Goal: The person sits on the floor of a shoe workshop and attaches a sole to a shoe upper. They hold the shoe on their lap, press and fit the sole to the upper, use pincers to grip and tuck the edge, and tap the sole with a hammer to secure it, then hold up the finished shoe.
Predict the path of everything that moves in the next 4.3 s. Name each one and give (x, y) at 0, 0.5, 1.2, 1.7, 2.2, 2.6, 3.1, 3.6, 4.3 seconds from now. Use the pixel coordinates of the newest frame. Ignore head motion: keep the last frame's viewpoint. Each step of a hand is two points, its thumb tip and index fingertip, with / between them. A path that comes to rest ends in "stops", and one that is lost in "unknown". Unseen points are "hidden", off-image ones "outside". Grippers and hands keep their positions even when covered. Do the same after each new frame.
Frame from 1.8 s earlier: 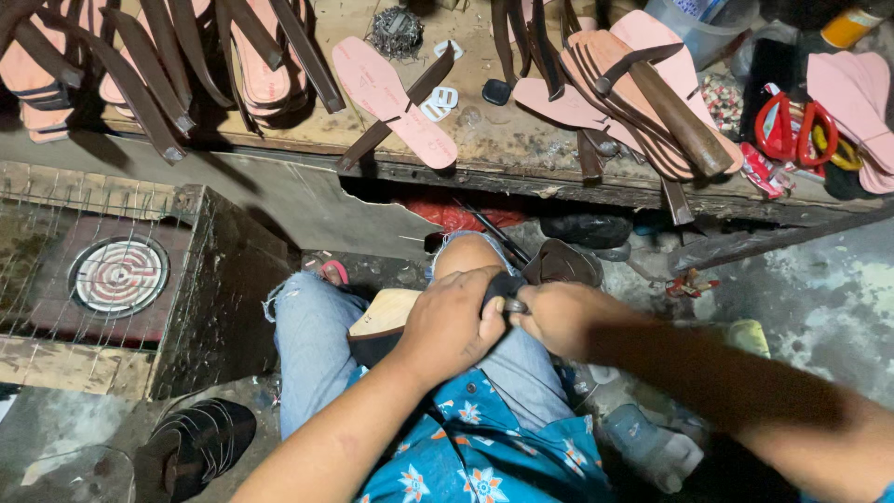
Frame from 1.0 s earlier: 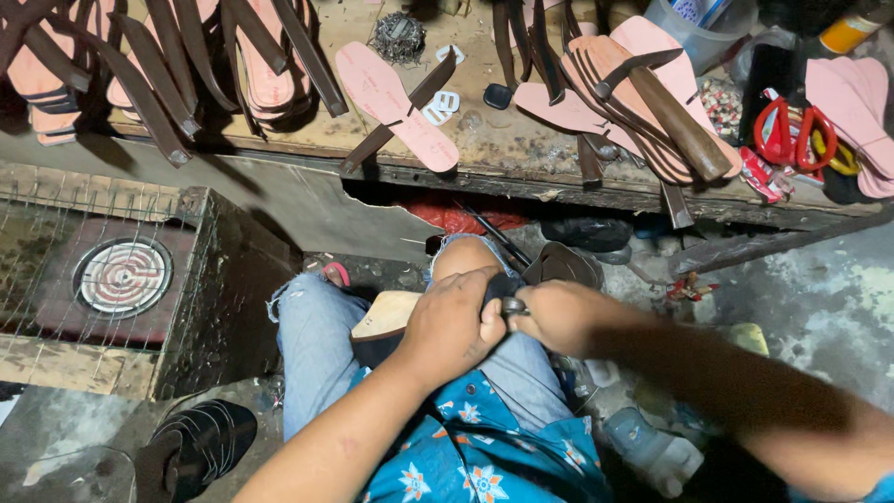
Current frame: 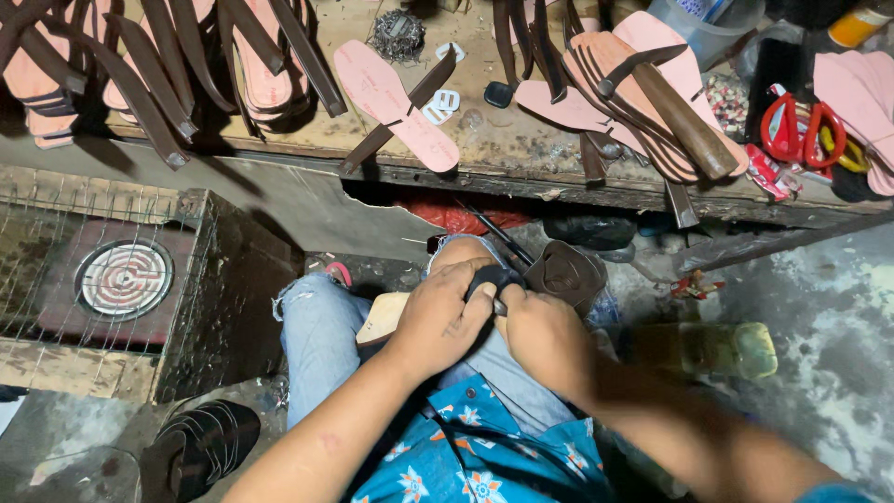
black shoe with pink sole on a last: (397, 324) (399, 320) (398, 318) (399, 316) (477, 278) (477, 280) (451, 295) (430, 310) (440, 302)
metal pincers: (501, 309) (508, 304) (513, 299) (515, 303) (505, 317) (512, 405) (519, 400) stops
wooden-handled hammer: (676, 112) (676, 112) (676, 112) (676, 112) (676, 112) (676, 112) (672, 101) (565, 289) (547, 303)
left hand: (488, 293)/(494, 275) (482, 304)/(484, 272) (488, 300)/(493, 269) (486, 303)/(493, 269) (486, 282)/(496, 266) (476, 293)/(476, 270) (462, 318)/(439, 264) (448, 311)/(451, 276) (451, 305)/(456, 267)
right hand: (498, 318)/(515, 310) (511, 333)/(511, 308) (519, 330)/(527, 308) (507, 339)/(513, 326) (472, 343)/(483, 346) (517, 411)/(512, 367) (665, 129)/(698, 113) (554, 312)/(555, 291) (537, 321)/(550, 306)

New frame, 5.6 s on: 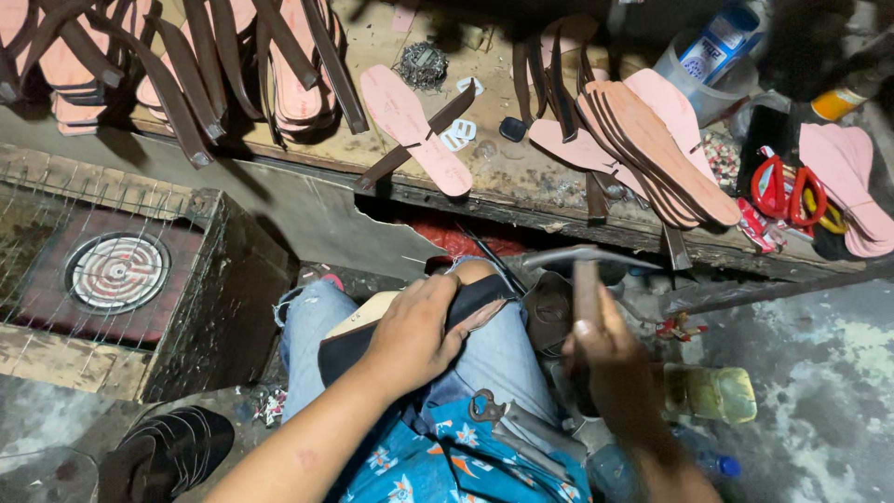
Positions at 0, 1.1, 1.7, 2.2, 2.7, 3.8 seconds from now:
black shoe with pink sole on a last: (384, 324) (345, 301) (273, 318) (272, 336) (289, 358) (326, 398)
metal pincers: (514, 428) (514, 428) (514, 428) (511, 395) (321, 457) outside
wooden-handled hammer: (587, 307) (572, 216) (525, 197) stops
left hand: (457, 330)/(454, 292) (349, 307)/(321, 254) (246, 297)/(201, 262) (250, 306)/(225, 292) (312, 369)/(303, 329) (337, 434)/(351, 381)
right hand: (586, 322)/(593, 281) (582, 238)/(572, 202) (545, 228)/(558, 203) (518, 385)/(507, 357) (400, 430)/(351, 405) (432, 439)/(374, 452)

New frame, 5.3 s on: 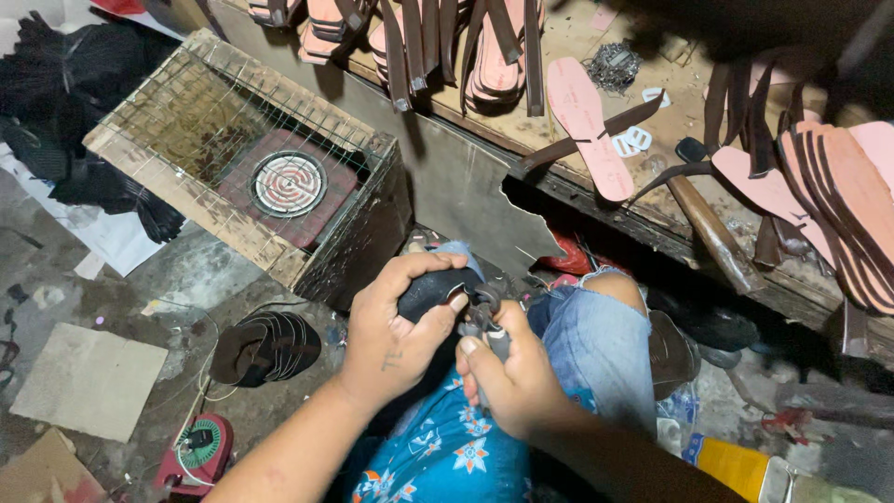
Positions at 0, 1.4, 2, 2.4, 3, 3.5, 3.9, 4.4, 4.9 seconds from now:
black shoe with pink sole on a last: (433, 293) (517, 279) (446, 261) (454, 278) (460, 268) (476, 263) (469, 267) (454, 272) (488, 283)
metal pincers: (487, 333) (559, 298) (480, 290) (478, 331) (504, 304) (510, 300) (488, 322) (477, 336) (525, 329)
left hand: (450, 303)/(444, 267) (520, 297)/(522, 240) (444, 266)/(440, 228) (456, 287)/(473, 247) (455, 285)/(462, 246) (472, 279)/(472, 243) (462, 277)/(469, 241) (452, 271)/(457, 246) (487, 303)/(479, 268)
right hand: (468, 349)/(474, 332) (568, 325)/(579, 292) (477, 299)/(486, 270) (490, 391)/(503, 344) (509, 330)/(494, 280) (501, 308)/(513, 286) (490, 354)/(505, 319) (477, 360)/(474, 314) (538, 351)/(536, 322)

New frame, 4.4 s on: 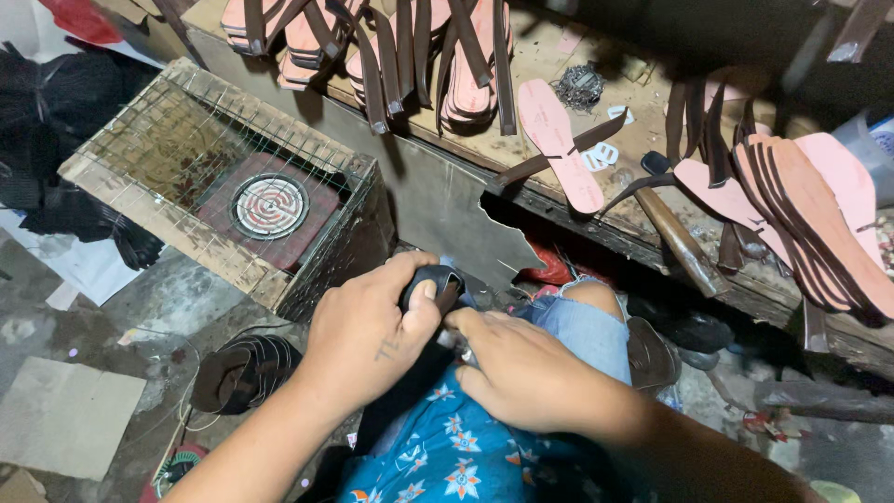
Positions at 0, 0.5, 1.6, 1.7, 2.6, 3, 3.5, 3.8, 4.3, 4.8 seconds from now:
black shoe with pink sole on a last: (434, 286) (468, 296) (432, 293) (438, 296) (445, 303) (434, 296) (453, 303) (433, 287) (434, 303) (441, 312)
metal pincers: (460, 349) (506, 340) (464, 351) (472, 343) (458, 358) (449, 367) (487, 351) (460, 327) (448, 372) (472, 377)
left hand: (432, 285)/(436, 261) (468, 316)/(459, 282) (420, 306)/(419, 273) (429, 316)/(427, 280) (437, 319)/(442, 284) (426, 311)/(412, 284) (451, 330)/(432, 303) (434, 299)/(425, 271) (425, 314)/(426, 291) (439, 344)/(421, 313)
right hand: (461, 372)/(457, 328) (520, 360)/(517, 332) (460, 386)/(444, 359) (470, 381)/(450, 351) (460, 405)/(465, 367) (446, 397)/(431, 384) (477, 372)/(475, 350) (440, 326)/(456, 317) (433, 404)/(426, 386) (469, 403)/(436, 382)

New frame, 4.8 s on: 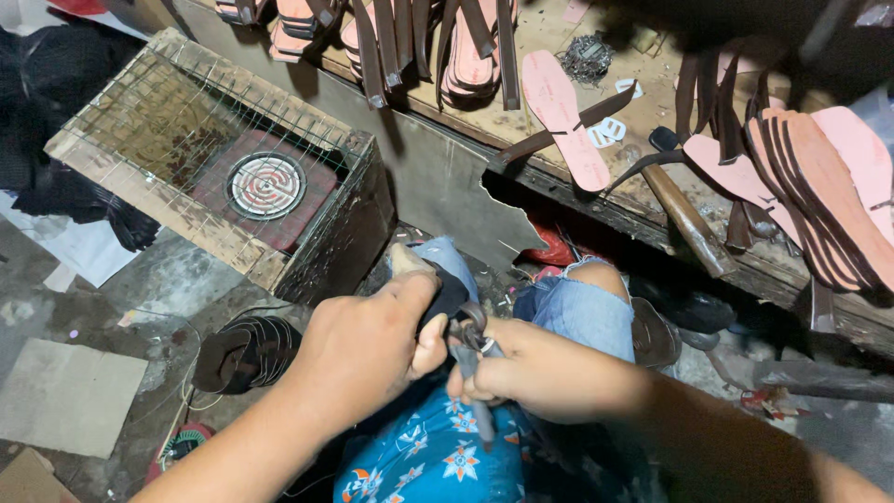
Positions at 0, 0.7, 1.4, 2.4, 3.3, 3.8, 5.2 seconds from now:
black shoe with pink sole on a last: (443, 293) (437, 295) (418, 285) (456, 274) (480, 294) stops
metal pincers: (474, 358) (443, 355) (450, 352) (465, 324) (472, 354) (498, 357) (463, 322)
left hand: (440, 326)/(421, 294) (436, 315)/(430, 281) (408, 308)/(391, 283) (430, 303)/(426, 272) (447, 305)/(444, 285) (463, 306)/(449, 284) (455, 303)/(454, 285)
right hand: (471, 384)/(438, 363) (443, 397)/(463, 368) (440, 380)/(420, 370) (457, 338)/(468, 314) (461, 367)/(443, 344) (485, 363)/(472, 345) (470, 356)/(482, 338)

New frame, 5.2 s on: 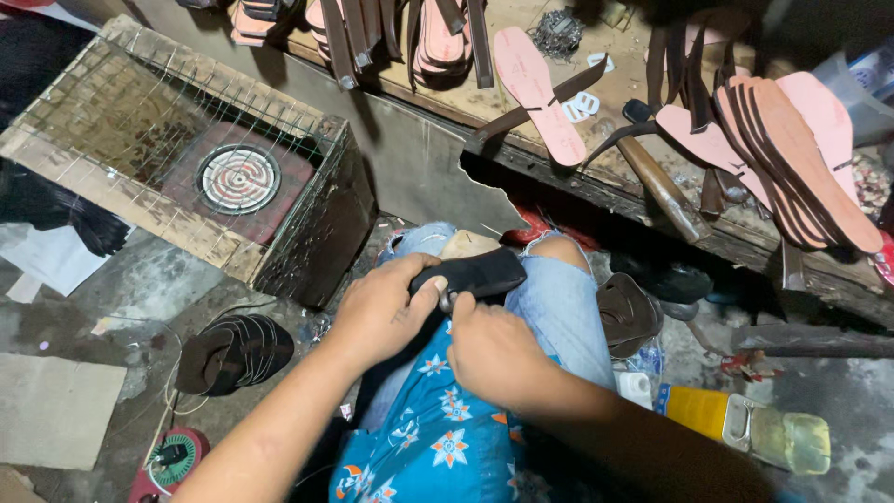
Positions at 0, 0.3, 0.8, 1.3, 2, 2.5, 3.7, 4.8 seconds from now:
black shoe with pink sole on a last: (467, 272) (468, 271) (465, 270) (463, 270) (464, 272) (465, 269) (466, 268) (469, 297)
metal pincers: (448, 305) (459, 327) (457, 303) (445, 300) (454, 308) (447, 303) (446, 304) (549, 400)
left hand: (439, 284)/(438, 267) (440, 280)/(429, 264) (436, 285)/(421, 271) (431, 284)/(418, 273) (436, 293)/(420, 273) (437, 291)/(410, 284) (443, 285)/(406, 287) (444, 207)/(468, 216)
right hand: (458, 337)/(468, 319) (452, 335)/(432, 317) (453, 316)/(466, 305) (453, 332)/(459, 305) (458, 329)/(462, 320) (454, 319)/(461, 309) (437, 319)/(459, 313) (650, 227)/(682, 195)

